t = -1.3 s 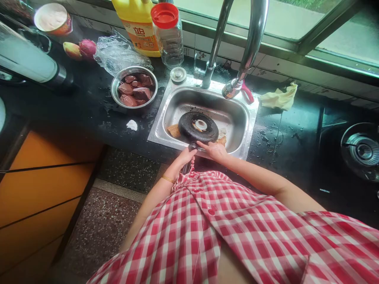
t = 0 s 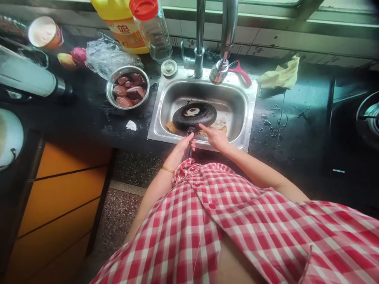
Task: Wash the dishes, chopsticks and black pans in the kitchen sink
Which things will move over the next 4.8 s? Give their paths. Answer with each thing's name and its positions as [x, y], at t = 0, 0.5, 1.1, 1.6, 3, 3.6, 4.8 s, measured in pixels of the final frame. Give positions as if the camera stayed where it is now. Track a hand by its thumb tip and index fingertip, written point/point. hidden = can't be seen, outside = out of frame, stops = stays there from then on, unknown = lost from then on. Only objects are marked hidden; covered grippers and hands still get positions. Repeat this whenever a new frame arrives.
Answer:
small black frying pan: [194, 118] [196, 115] [198, 111] [200, 109] [211, 104] stops
left hand: [195, 131]/[195, 138] [194, 131]/[194, 138] [198, 126]/[197, 135] [202, 122]/[200, 131] unknown
right hand: [208, 135]/[201, 123] [207, 138]/[199, 128] [213, 127]/[207, 115] [217, 124]/[212, 112] [213, 107]/[215, 97] [209, 110]/[212, 95] [211, 106]/[210, 102]

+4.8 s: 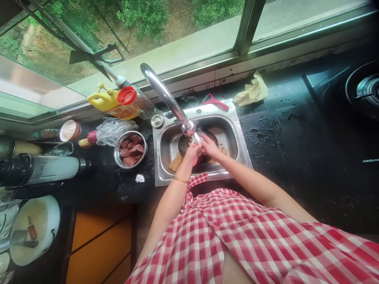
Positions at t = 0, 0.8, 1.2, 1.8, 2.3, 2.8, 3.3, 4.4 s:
small black frying pan: [197, 147] [197, 147] [197, 147] [206, 141] [190, 144] [195, 141] [194, 146] [195, 152]
small knife: [198, 139] [213, 138] [207, 142] [213, 137] [215, 125] [187, 106] hidden hidden
left hand: [203, 144]/[202, 144] [197, 137]/[200, 142] [184, 150]/[186, 151] [199, 140]/[194, 139] [187, 148]/[185, 146] [192, 146]/[190, 142] [196, 145]/[196, 141] [199, 150]/[193, 146]
right hand: [201, 141]/[200, 136] [216, 143]/[215, 138] [212, 147]/[208, 144] [220, 145]/[215, 140] [224, 132]/[219, 126] [197, 105]/[190, 101] [199, 133]/[195, 131] unknown

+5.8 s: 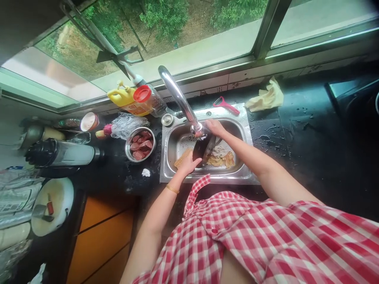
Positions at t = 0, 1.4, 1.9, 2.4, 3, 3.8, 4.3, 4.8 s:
small black frying pan: [204, 148] [200, 151] [200, 151] [200, 151] [200, 148] [202, 149] [197, 157] hidden
steel wool scrubber: hidden [175, 156] [128, 107] [128, 98] [203, 162] [236, 159] [195, 152] hidden
left hand: [201, 160]/[196, 150] [172, 111]/[176, 103] [115, 95]/[121, 86] [119, 96]/[128, 88] [168, 141]/[174, 139] [198, 149]/[199, 147] [199, 157]/[201, 154] unknown
right hand: [207, 122]/[205, 128] [179, 149]/[173, 148] [127, 101]/[121, 98] [127, 93]/[123, 89] [210, 154]/[203, 149] [243, 148]/[238, 147] [194, 152]/[191, 149] [189, 150]/[187, 150]

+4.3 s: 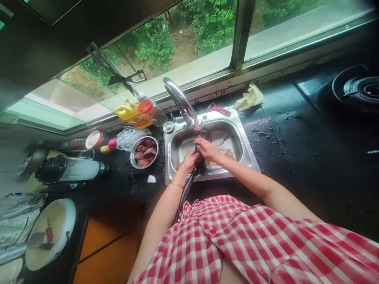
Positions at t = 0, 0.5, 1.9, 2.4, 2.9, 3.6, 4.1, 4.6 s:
small black frying pan: [200, 156] hidden [204, 155] [202, 157] [200, 154] [199, 148] [199, 149] [203, 151]
steel wool scrubber: [197, 147] hidden hidden hidden hidden [182, 146] [185, 138] [188, 133]

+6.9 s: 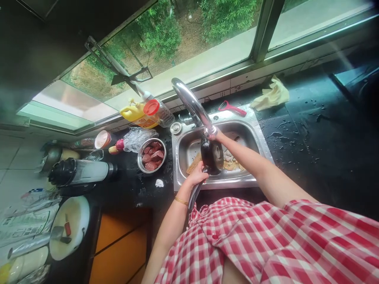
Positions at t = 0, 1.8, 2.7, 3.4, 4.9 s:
small black frying pan: [212, 155] [204, 153] [204, 154] [204, 159] [220, 156]
left hand: [208, 177]/[207, 167] [201, 164]/[204, 161] [212, 170]/[210, 173] [199, 142]/[204, 139] [227, 153]/[228, 151]

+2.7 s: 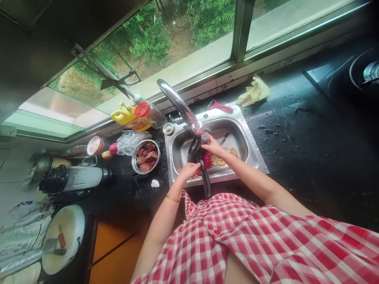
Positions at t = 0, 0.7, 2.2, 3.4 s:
small black frying pan: [195, 150] [195, 155] [211, 151] [202, 147]
left hand: [203, 164]/[202, 168] [190, 138]/[194, 135] [216, 147]/[217, 146] [215, 154]/[215, 155]
right hand: [201, 145]/[203, 132] [200, 158]/[197, 151] [222, 164]/[227, 155] [218, 167]/[222, 161]

